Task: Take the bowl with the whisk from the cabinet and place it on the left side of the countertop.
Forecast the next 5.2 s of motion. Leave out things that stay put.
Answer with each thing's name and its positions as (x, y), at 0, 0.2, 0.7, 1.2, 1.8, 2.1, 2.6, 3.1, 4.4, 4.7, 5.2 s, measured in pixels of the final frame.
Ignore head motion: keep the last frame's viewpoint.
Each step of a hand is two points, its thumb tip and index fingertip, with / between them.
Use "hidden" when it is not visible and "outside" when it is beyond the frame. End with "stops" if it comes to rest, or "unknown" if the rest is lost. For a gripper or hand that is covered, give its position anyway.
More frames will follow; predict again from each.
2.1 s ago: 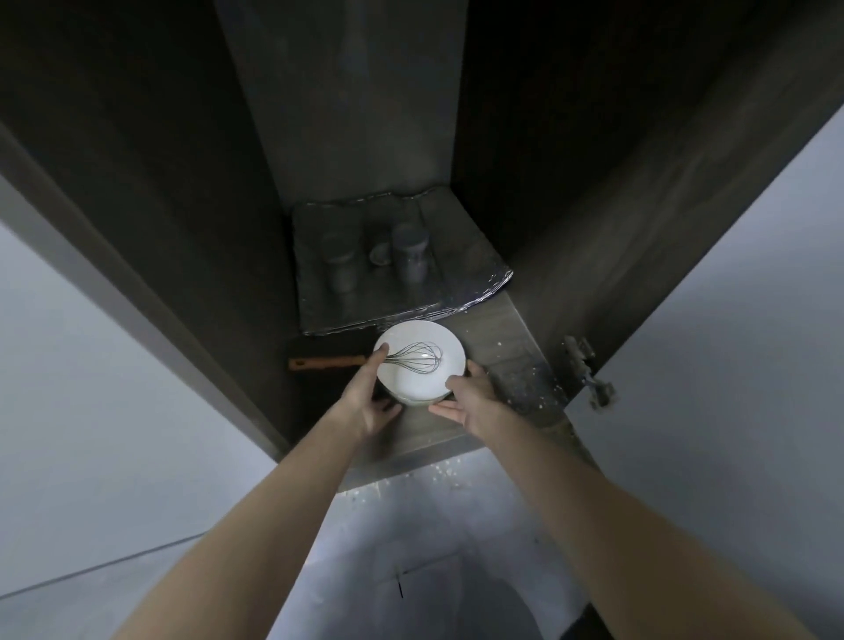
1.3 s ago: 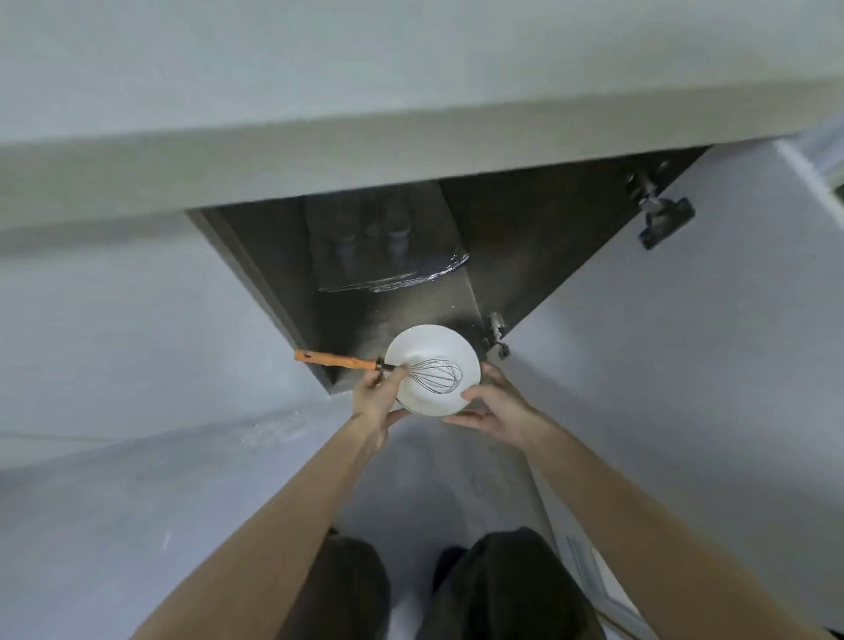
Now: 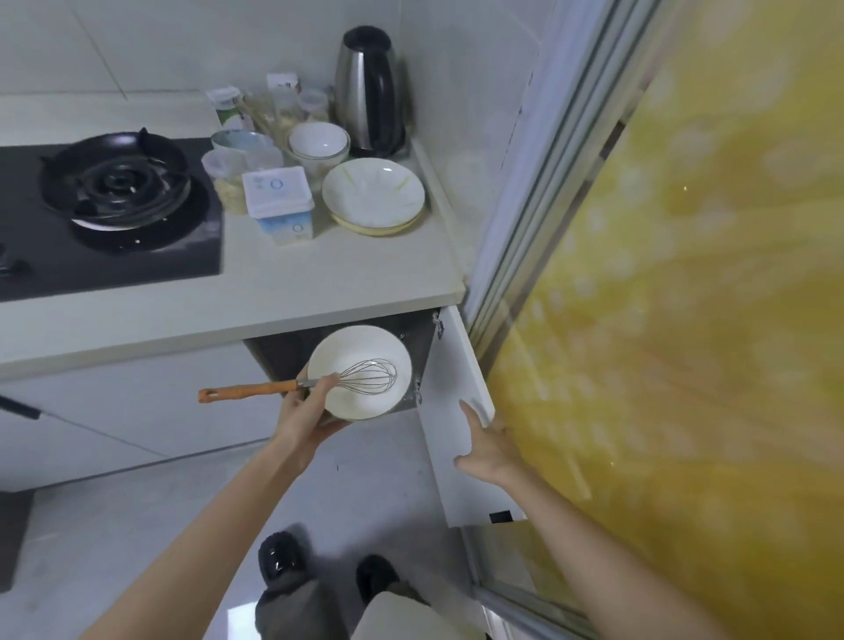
white bowl: (359, 372) (343, 388) (158, 435) outside hidden hidden hidden hidden hidden hidden hidden
whisk with orange handle: (303, 385) (283, 400) (66, 489) outside hidden hidden hidden hidden hidden hidden hidden
white cabinet door: (462, 422) (442, 423) (383, 384) (312, 419) stops
left hand: (339, 375)/(327, 360) (321, 390)/(308, 372) (133, 449)/(120, 438) outside unknown
right hand: (461, 457)/(463, 397) (422, 463)/(426, 405) (241, 392)/(236, 386) outside unknown

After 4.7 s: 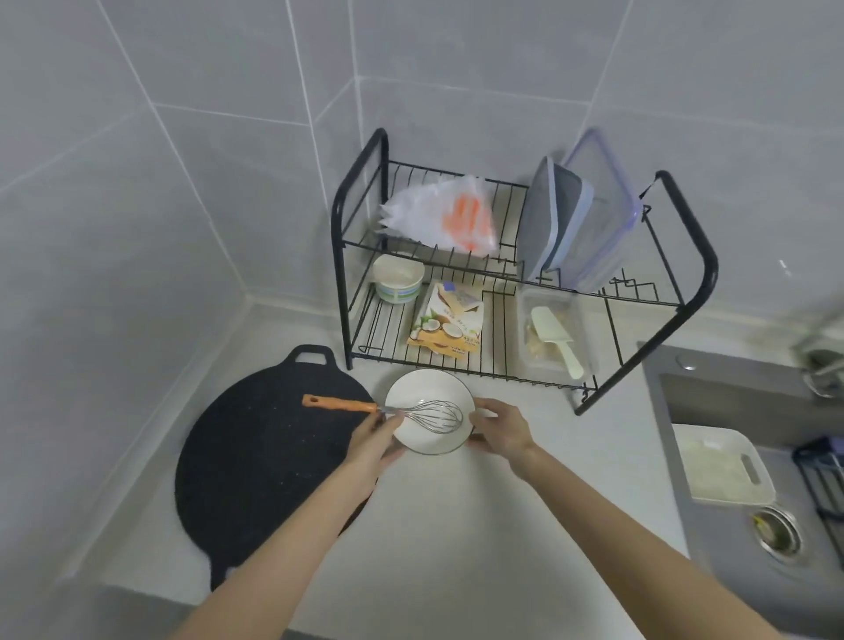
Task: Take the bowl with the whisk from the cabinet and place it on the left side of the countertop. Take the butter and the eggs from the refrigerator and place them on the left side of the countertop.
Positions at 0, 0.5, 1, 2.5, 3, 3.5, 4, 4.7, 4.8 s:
left hand: (403, 419)/(403, 411) (405, 463)/(413, 456) (612, 523)/(622, 514) unknown
right hand: (474, 418)/(467, 406) (501, 453)/(499, 439) (708, 583)/(697, 555) unknown

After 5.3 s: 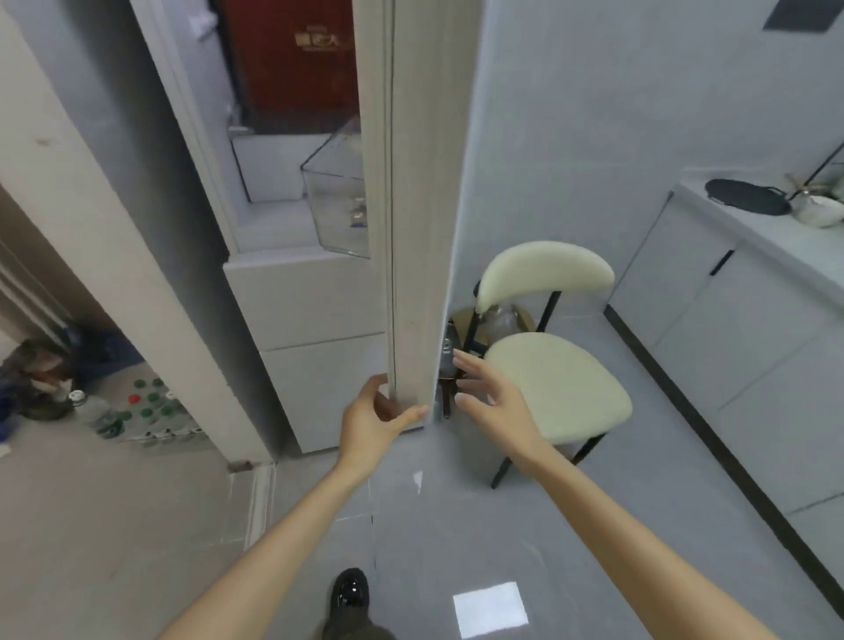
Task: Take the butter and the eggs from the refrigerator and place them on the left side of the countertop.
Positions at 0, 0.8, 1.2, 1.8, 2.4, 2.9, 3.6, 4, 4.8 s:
upper refrigerator door: (415, 198) (619, 87) outside stops
small butter packet: hidden (644, 211) (644, 211) (644, 211) (652, 182) (720, 114) (739, 94) outside outside
small butter packet: hidden (611, 201) (611, 201) (611, 201) (611, 201) (618, 190) (657, 95) (765, 115) outside
left hand: (428, 406)/(399, 385) (583, 301)/(599, 258) (570, 161)/(593, 116) (618, 135)/(636, 130) (622, 173)/(643, 161) (640, 215)/(628, 207) (660, 115)/(670, 100) (760, 130)/(771, 107) outside
right hand: (459, 398)/(452, 351) (666, 355)/(703, 318) (672, 220)/(680, 199) (677, 183)/(657, 168) (651, 225)/(655, 204) (714, 154)/(733, 117) (720, 139)/(769, 94) (797, 217)/outside outside

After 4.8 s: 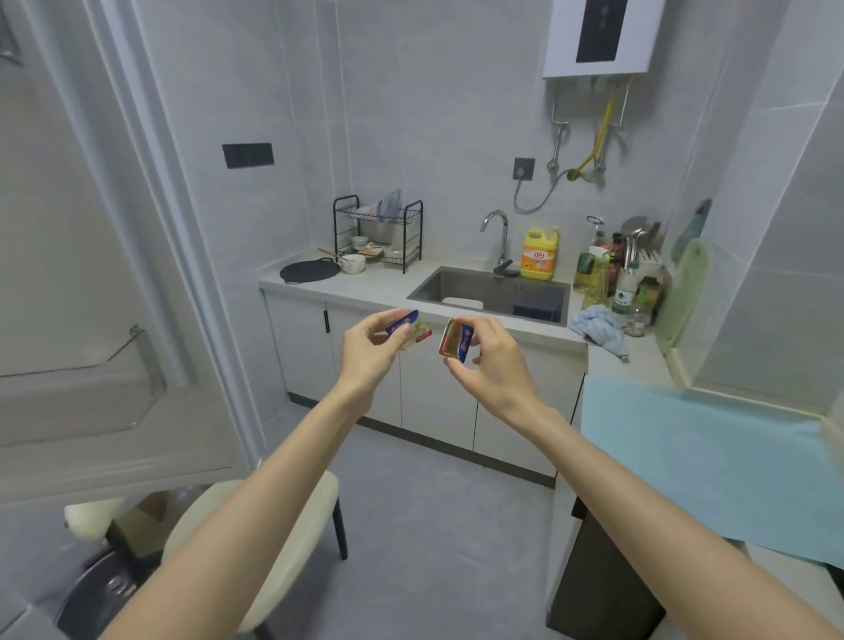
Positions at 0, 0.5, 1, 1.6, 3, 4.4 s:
small butter packet: (456, 340) (443, 262) (426, 252) (393, 246) (348, 260) (396, 246)
small butter packet: (410, 329) (415, 255) (401, 257) (369, 261) (341, 281) (341, 281)
left hand: (408, 322)/(405, 307) (413, 255)/(409, 249) (398, 258)/(396, 257) (367, 262)/(365, 264) (331, 266)/(331, 268) (336, 350)/(324, 350)
right hand: (445, 355)/(455, 317) (438, 275)/(442, 252) (423, 262)/(425, 250) (390, 259)/(388, 250) (352, 266)/(349, 263) (341, 353)/(327, 356)

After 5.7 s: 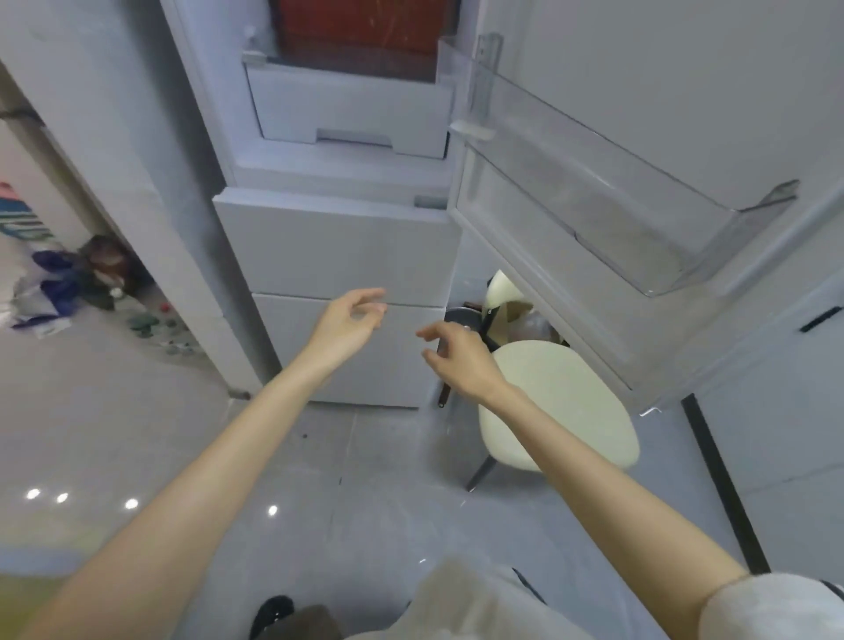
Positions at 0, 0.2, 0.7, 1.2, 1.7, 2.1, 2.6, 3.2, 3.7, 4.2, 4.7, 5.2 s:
left hand: (379, 307)/(386, 292) (357, 263)/(371, 250) outside unknown
right hand: (428, 353)/(418, 336) (418, 321)/(416, 303) (470, 68)/(476, 36) unknown

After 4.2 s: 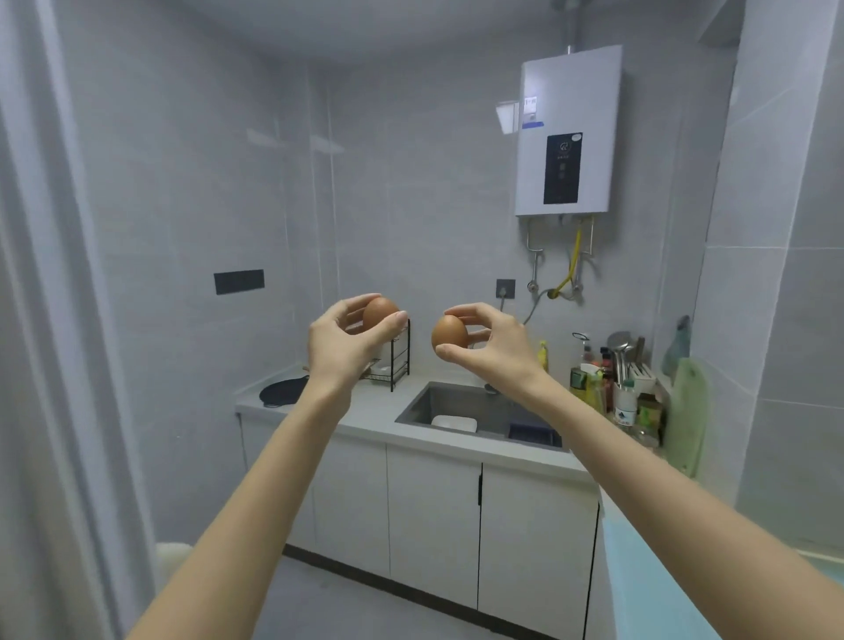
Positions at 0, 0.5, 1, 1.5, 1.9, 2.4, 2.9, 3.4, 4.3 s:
brown egg: (381, 315) (376, 328) (359, 344) (351, 351) (351, 369) (353, 382) (356, 385) (355, 381) hidden
brown egg: (450, 334) (418, 340) (389, 341) (368, 345) (363, 365) (363, 379) (365, 384) (366, 384) (359, 358)
left hand: (406, 316)/(382, 296) (390, 327)/(375, 317) (369, 345)/(357, 339) (359, 352)/(352, 349) (357, 371)/(351, 369) (358, 387)/(356, 381) (360, 388)/(358, 384) (357, 386)/(356, 380) (341, 365)/(337, 360)
right hand: (437, 347)/(445, 313) (411, 347)/(415, 327) (383, 345)/(387, 333) (365, 348)/(367, 339) (361, 367)/(363, 362) (360, 381)/(365, 379) (363, 387)/(363, 385) (365, 384)/(369, 383) (360, 366)/(354, 364)

